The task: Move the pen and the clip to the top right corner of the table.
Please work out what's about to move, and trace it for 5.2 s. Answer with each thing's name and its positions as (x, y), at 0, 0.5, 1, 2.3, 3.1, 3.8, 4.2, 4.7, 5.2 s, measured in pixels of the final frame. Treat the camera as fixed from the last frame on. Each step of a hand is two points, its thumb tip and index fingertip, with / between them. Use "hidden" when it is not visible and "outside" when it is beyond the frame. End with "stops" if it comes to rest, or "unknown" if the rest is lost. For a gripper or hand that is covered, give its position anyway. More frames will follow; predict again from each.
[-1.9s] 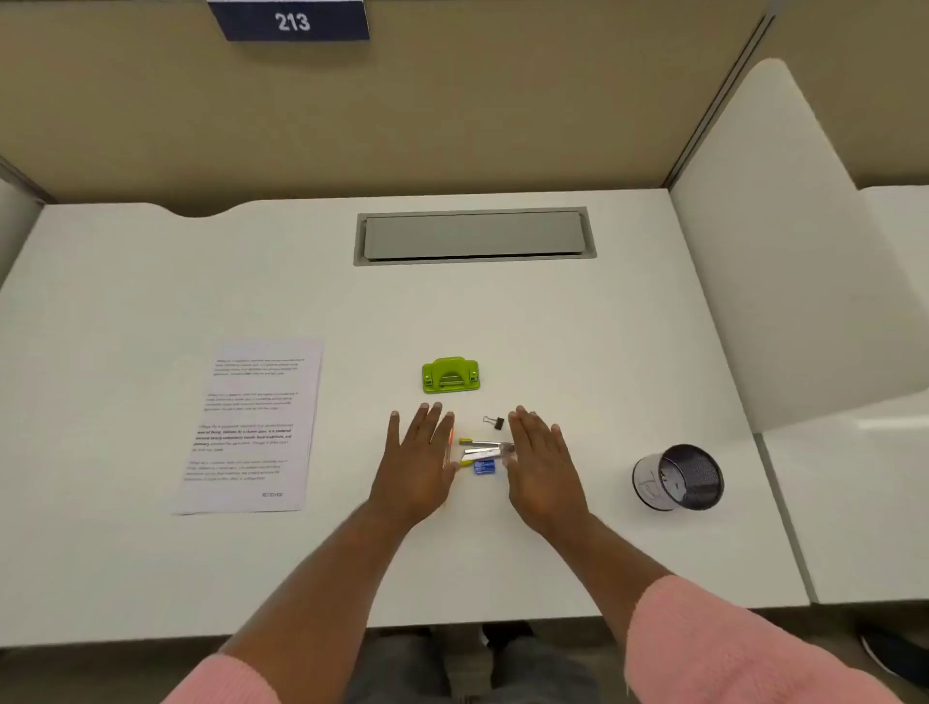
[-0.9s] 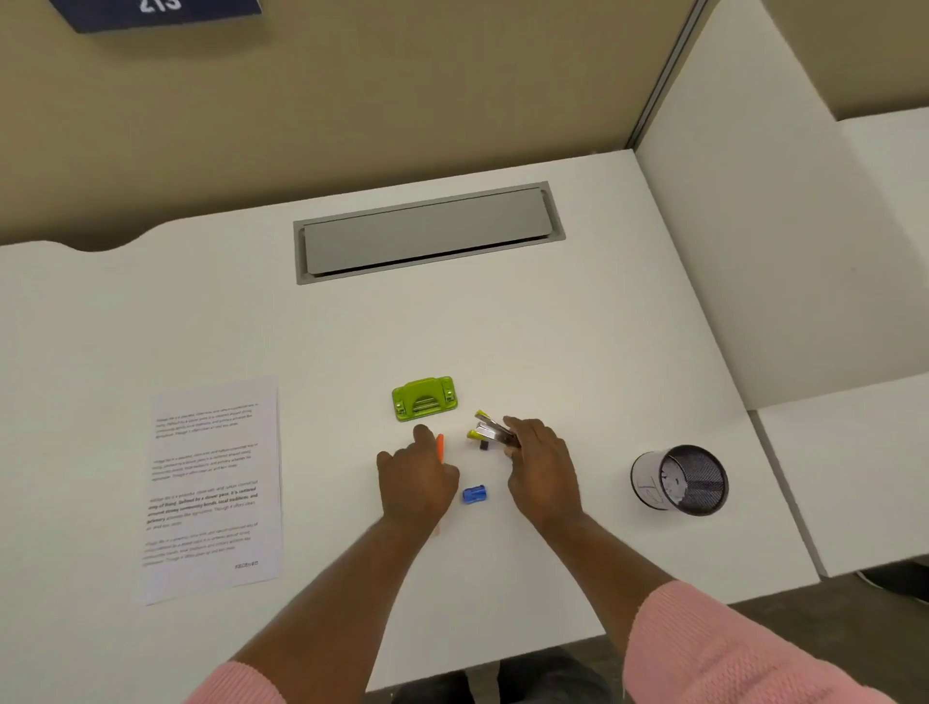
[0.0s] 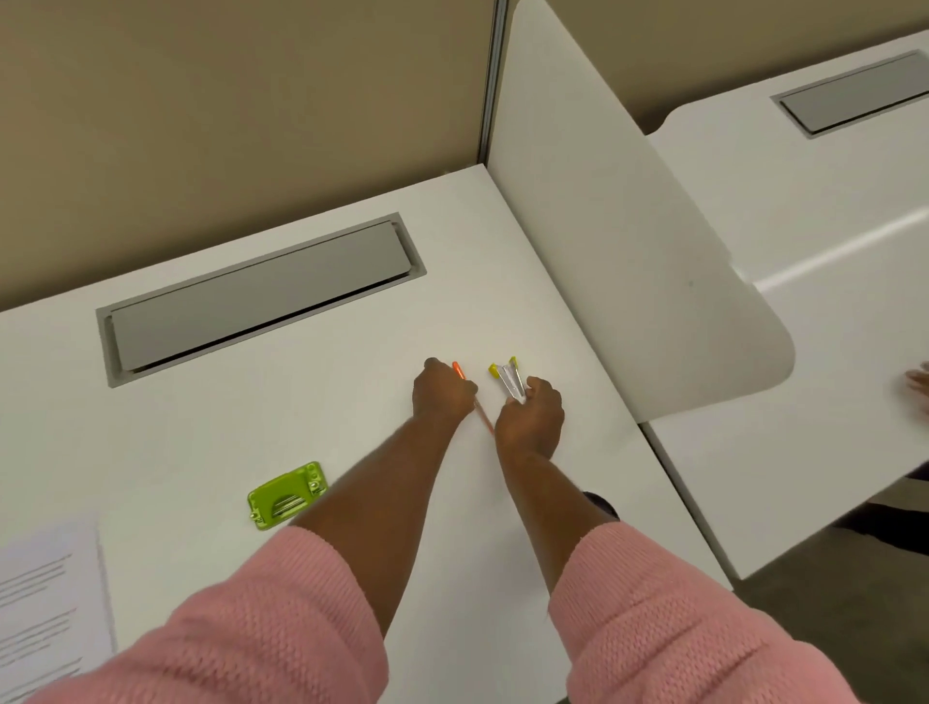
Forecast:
orange-capped pen: (475, 399) (491, 381) stops
black binder clip: hidden hidden hidden hidden (482, 422) (532, 375) (531, 379) stops
black binder clip: hidden hidden (256, 629) (282, 606) (446, 438) (487, 387) stops
left hand: (470, 390)/(453, 384) (480, 401)/(464, 390) (427, 508)/(405, 459) (271, 608)/(273, 600) (443, 442)/(433, 439) (495, 386)/(479, 383) (495, 395)/(458, 362) (436, 448)/(390, 395) (329, 563)/(276, 508)
right hand: (519, 404)/(528, 384) (515, 397)/(519, 380) (463, 476)/(483, 432) (368, 557)/(359, 528) (490, 436)/(480, 413) (536, 382)/(532, 370) (509, 398)/(532, 362) (448, 447)/(482, 392) (350, 551)/(383, 484)

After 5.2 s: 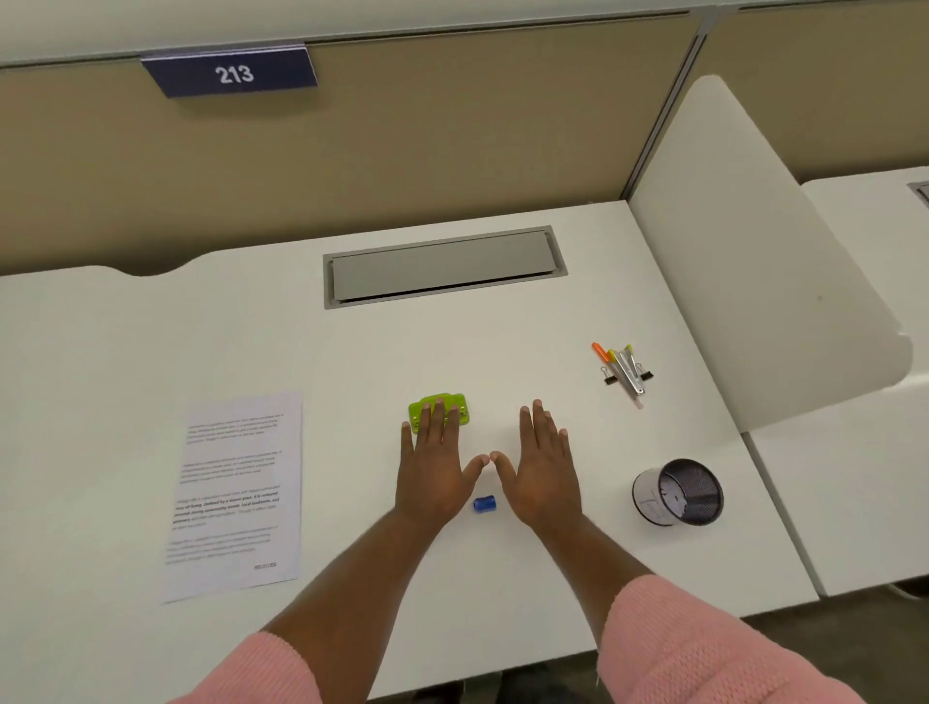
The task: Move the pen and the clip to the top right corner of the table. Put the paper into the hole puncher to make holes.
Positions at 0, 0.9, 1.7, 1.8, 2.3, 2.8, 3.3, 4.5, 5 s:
small blue sharpener: (483, 504) (504, 490) (599, 394) (606, 385) (646, 356) stops
left hand: (481, 455)/(445, 409) (470, 485)/(457, 441) (583, 419)/(580, 379) (590, 418)/(579, 380) (598, 423)/(575, 383) (604, 423)/(578, 381) (555, 438)/(535, 391) (363, 495)/(329, 449) (251, 535)/(204, 508)
right hand: (496, 453)/(526, 412) (502, 496)/(503, 481) (603, 403)/(606, 387) (609, 390)/(615, 375) (647, 356)/(656, 351) (626, 365)/(650, 344) (562, 415)/(594, 378) (377, 483)/(398, 419) (302, 514)/(317, 454)

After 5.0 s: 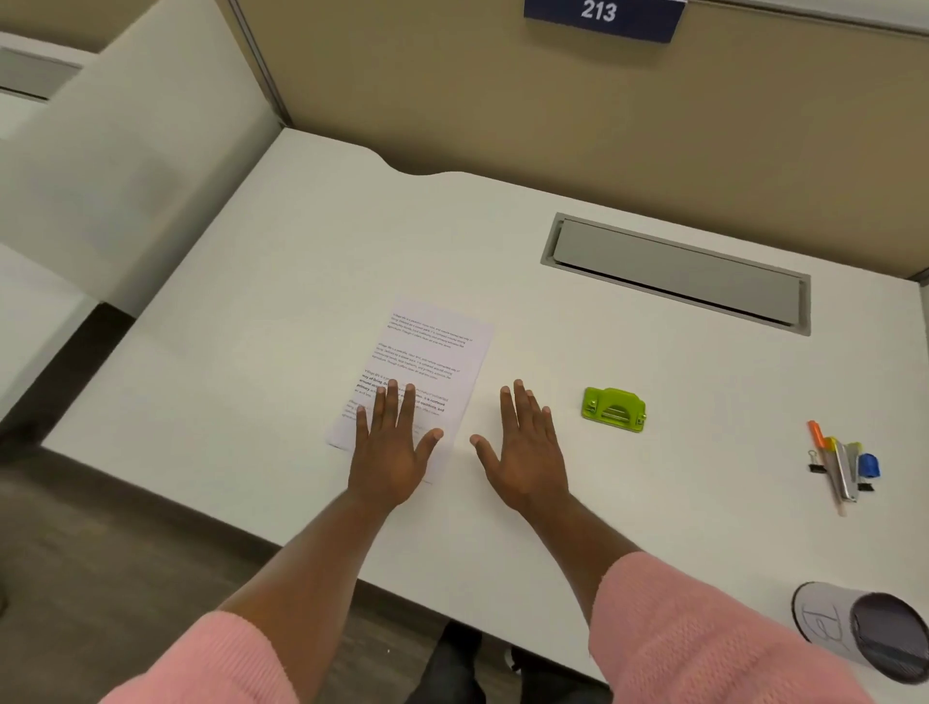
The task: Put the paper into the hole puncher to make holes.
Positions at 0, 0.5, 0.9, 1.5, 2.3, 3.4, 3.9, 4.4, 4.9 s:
printed paper sheets: (412, 389) (412, 389) (420, 385) (418, 388) (418, 390) (515, 472) (579, 494) (585, 504) (583, 507)
left hand: (431, 430)/(400, 387) (387, 405)/(346, 382) (375, 389)/(351, 388) (373, 391)/(352, 396) (368, 389)/(367, 398) (483, 433)/(488, 433) (502, 427)/(511, 419) (513, 416)/(528, 417) (519, 416)/(531, 414)
right hand: (477, 435)/(506, 391) (436, 459)/(450, 420) (437, 460)/(451, 421) (438, 461)/(451, 421) (439, 462)/(452, 421) (603, 432)/(611, 417) (676, 486)/(677, 487) (672, 493)/(701, 456) (681, 486)/(681, 471)

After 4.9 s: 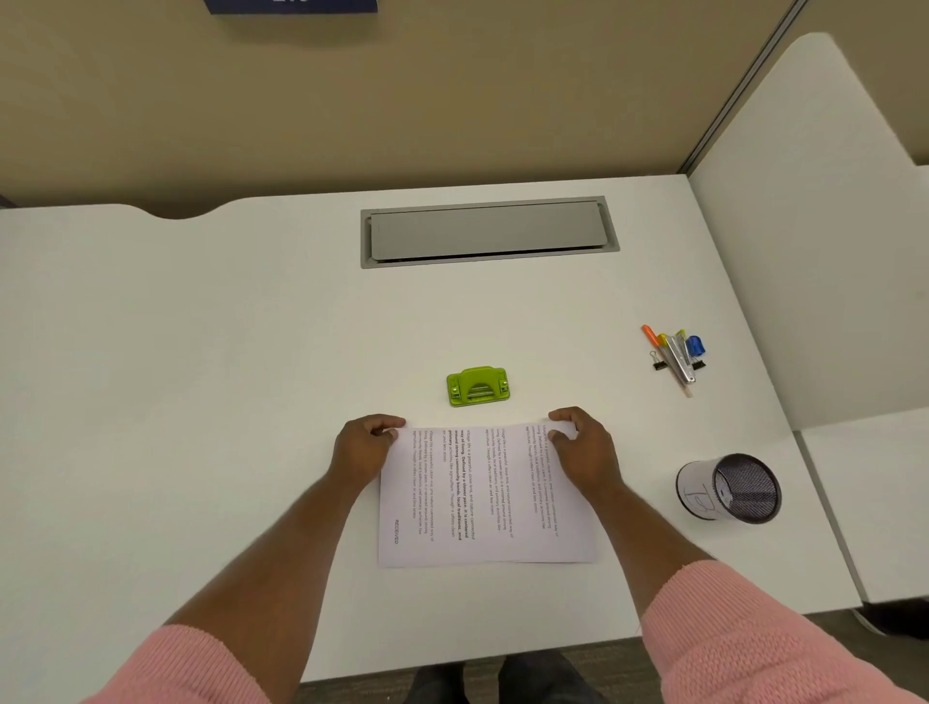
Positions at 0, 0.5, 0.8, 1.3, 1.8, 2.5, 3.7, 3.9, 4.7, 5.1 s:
printed paper sheets: (485, 492) (485, 479) (489, 468) (493, 458) (492, 453) (490, 448) (482, 443) stops
green hole puncher: (478, 385) (478, 385) (478, 385) (478, 385) (478, 385) (479, 381) (462, 381) stops
left hand: (389, 435)/(401, 427) (389, 426)/(398, 418) (390, 421)/(398, 412) (392, 408)/(402, 400) (446, 401)/(441, 364) (457, 399)/(462, 370) (448, 431)/(422, 390) stops
right hand: (556, 435)/(552, 421) (552, 410)/(552, 393) (548, 401)/(558, 386) (547, 391)/(557, 379) (547, 388)/(555, 377) (549, 381)/(558, 374) (469, 353)/(473, 333) (456, 340)/(462, 322) (444, 331)/(452, 317) (441, 331)/(452, 309)

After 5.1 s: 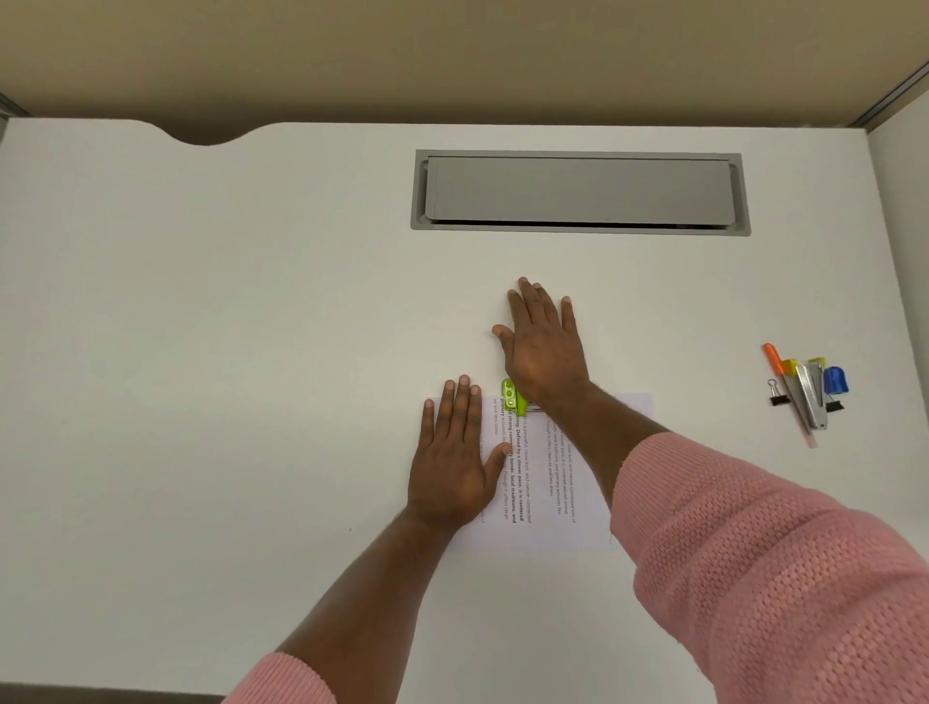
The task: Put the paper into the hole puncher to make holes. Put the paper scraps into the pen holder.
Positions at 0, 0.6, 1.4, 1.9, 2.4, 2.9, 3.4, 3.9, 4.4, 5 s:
printed paper sheets: (537, 472) (537, 472) (550, 489) (540, 527) (532, 541) (520, 516) (547, 495) (560, 517) (561, 553) (567, 574)
green hole puncher: (515, 398) (537, 402) stops
left hand: (502, 444)/(470, 388) (517, 437)/(483, 384) (522, 431)/(496, 410) (512, 459)/(505, 450) (488, 474)/(488, 475) (458, 469)/(462, 477) (457, 482)/(465, 483) (453, 517)/(467, 506) (460, 540)/(476, 523) (464, 547)/(485, 539)
right hand: (503, 326)/(518, 294) (571, 337)/(575, 309) (582, 443)/(595, 382) (578, 472)/(588, 412) (660, 487)/(698, 457) (621, 527)/(632, 517) (608, 506)/(610, 514) (638, 537)/(641, 535) (641, 566)/(646, 545) (648, 566)/(651, 552)

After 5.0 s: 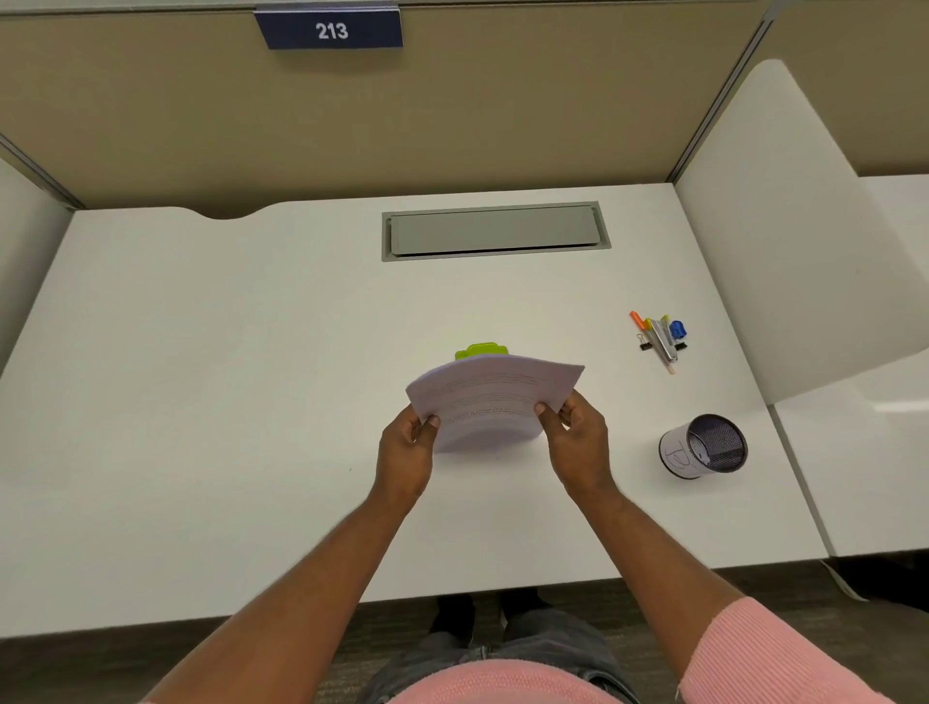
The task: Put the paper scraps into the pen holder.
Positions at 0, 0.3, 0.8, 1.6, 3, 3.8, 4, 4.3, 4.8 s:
printed paper sheets: (491, 399) (493, 399) (498, 382) (429, 368) (330, 422) stops
left hand: (432, 417)/(443, 398) (436, 412)/(445, 396) (436, 399)/(448, 385) (373, 378)/(381, 376) (269, 426)/(260, 410) (353, 431)/(350, 406) (406, 443)/(405, 414) (455, 459)/(450, 430) (480, 454)/(483, 434)
right hand: (544, 405)/(538, 385) (545, 407)/(540, 386) (551, 393)/(546, 377) (487, 360)/(482, 358) (383, 414)/(377, 411) (437, 436)/(423, 421) (475, 443)/(465, 426) (526, 458)/(521, 425) (516, 457)/(503, 431)

